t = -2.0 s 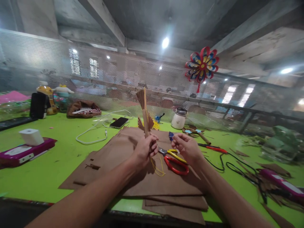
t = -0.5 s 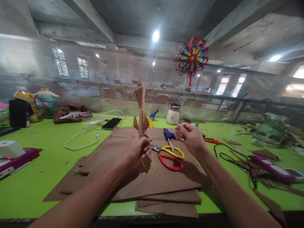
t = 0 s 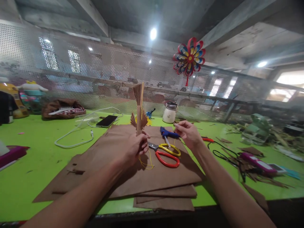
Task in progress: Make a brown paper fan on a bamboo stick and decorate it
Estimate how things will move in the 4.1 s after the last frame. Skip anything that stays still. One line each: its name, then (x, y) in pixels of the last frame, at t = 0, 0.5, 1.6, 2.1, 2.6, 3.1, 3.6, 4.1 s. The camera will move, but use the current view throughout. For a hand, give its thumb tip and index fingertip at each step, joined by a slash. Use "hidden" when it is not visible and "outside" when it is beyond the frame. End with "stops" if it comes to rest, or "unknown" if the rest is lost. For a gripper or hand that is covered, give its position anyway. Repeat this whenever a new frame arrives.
pleated brown paper fan on bamboo stick: (139, 116) (120, 115) (144, 116) (140, 117) (146, 118) stops
blue hot glue gun: (167, 134) (167, 134) (165, 134) (178, 123) (173, 129) (167, 134) stops
left hand: (149, 138)/(148, 138) (137, 129)/(136, 130) (144, 137)/(148, 137) (148, 133)/(147, 136) (151, 136)/(148, 138) stops
right hand: (176, 126)/(180, 126) (199, 117)/(203, 119) (166, 139)/(166, 137) (179, 125)/(174, 128) unknown

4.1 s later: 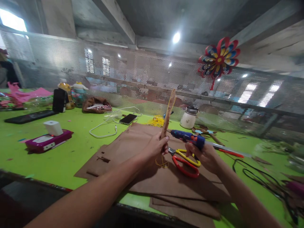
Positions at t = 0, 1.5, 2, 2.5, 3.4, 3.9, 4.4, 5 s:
pleated brown paper fan on bamboo stick: (167, 120) (184, 123) (183, 123) (184, 124) (178, 123) stops
blue hot glue gun: (190, 138) (191, 149) stops
left hand: (171, 137)/(168, 139) (175, 147)/(176, 148) unknown
right hand: (188, 144)/(190, 154) (188, 137)/(188, 135) (187, 139)/(186, 135) (183, 141)/(182, 139) (180, 146)/(176, 143) (181, 147)/(176, 141) (182, 150)/(176, 140) (182, 151)/(177, 141)

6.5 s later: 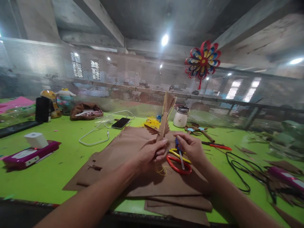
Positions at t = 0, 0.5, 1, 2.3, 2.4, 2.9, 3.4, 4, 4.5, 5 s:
pleated brown paper fan on bamboo stick: (163, 124) (170, 126) (182, 135) (178, 129) (177, 128) (163, 124) (158, 122) (150, 118) (155, 118) (156, 118)
blue hot glue gun: (178, 144) (178, 144) hidden hidden hidden (181, 144) (181, 145) (184, 133) (178, 136) (179, 136)
left hand: (168, 142)/(163, 147) (171, 148)/(169, 153) (176, 155)/(175, 160) (173, 145)/(173, 150) (172, 144)/(173, 150) (163, 135)/(165, 141) (159, 132)/(162, 138) (154, 133)/(154, 137) (155, 135)/(155, 138) (156, 136)/(156, 138)
right hand: (177, 138)/(174, 137) (183, 133)/(174, 135) (187, 128)/(182, 131) (182, 135)/(180, 136) (183, 133)/(180, 136) (182, 140)/(180, 139) (187, 151)/(183, 149) (182, 142)/(178, 138) (180, 144)/(177, 152) (179, 144)/(178, 152)

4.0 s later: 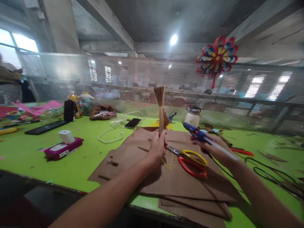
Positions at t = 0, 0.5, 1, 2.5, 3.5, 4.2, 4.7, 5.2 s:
pleated brown paper fan on bamboo stick: (161, 117) (166, 118) (168, 117) (166, 118) (167, 121) (167, 119) (176, 117) (187, 121)
blue hot glue gun: (197, 134) (192, 136) (192, 136) (192, 136) (194, 135) (191, 136) (190, 145) (192, 147)
left hand: (166, 132)/(165, 136) (167, 134)/(167, 138) (168, 135)/(168, 138) (170, 134)/(168, 138) (170, 132)/(172, 138) (168, 130)/(171, 134) (173, 131)/(178, 137) (183, 140)/(184, 146)
right hand: (195, 142)/(191, 138) (193, 144)/(190, 153) (192, 144)/(191, 153) (192, 143)/(192, 154) (193, 143)/(192, 153) (191, 142)/(188, 139) (194, 151)/(190, 146) (190, 130)/(193, 127)

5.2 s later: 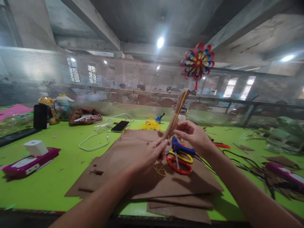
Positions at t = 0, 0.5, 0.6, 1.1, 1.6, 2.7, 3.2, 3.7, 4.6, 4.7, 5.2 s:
pleated brown paper fan on bamboo stick: (172, 123) (174, 125) (174, 126) (177, 126) (175, 126) (174, 127) (173, 129) (171, 129) (166, 124) stops
left hand: (169, 142)/(171, 147) (172, 145)/(172, 152) (171, 144)/(172, 151) (174, 148)/(174, 148) (172, 146)/(174, 151) (173, 146)/(171, 155) (172, 145)/(169, 155) (171, 144)/(169, 153) (164, 136)/(167, 149) (165, 137)/(167, 147) (166, 140)/(168, 143)
right hand: (175, 132)/(178, 128) (177, 130)/(180, 130) (178, 130)/(180, 128) (181, 126)/(183, 128) (182, 129)/(184, 130) (175, 138)/(185, 116) (176, 139)/(184, 121) (176, 143)/(177, 135) (173, 147)/(176, 134) (174, 147)/(176, 133) (173, 149)/(171, 135)

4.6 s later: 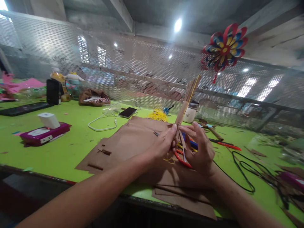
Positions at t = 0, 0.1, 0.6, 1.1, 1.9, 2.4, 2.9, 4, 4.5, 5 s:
pleated brown paper fan on bamboo stick: (181, 114) (181, 114) (181, 113) (181, 113) (182, 113) (178, 115) (177, 116) (176, 115) (175, 112) (171, 110)
left hand: (177, 126)/(178, 139) (179, 127)/(178, 138) (178, 131)/(179, 135) (176, 131)/(179, 133) (174, 130)/(177, 130) (175, 132)/(176, 131) (173, 132)/(175, 132) (172, 131)/(174, 133) (168, 125)/(169, 134) (167, 125)/(168, 129)
right hand: (185, 139)/(195, 125) (186, 139)/(195, 124) (185, 141)/(188, 126) (184, 143)/(184, 127) (182, 146)/(184, 129) (182, 146)/(180, 128) (182, 144)/(179, 129) (180, 143)/(177, 129) (181, 143)/(179, 126) (201, 128)/(203, 118)

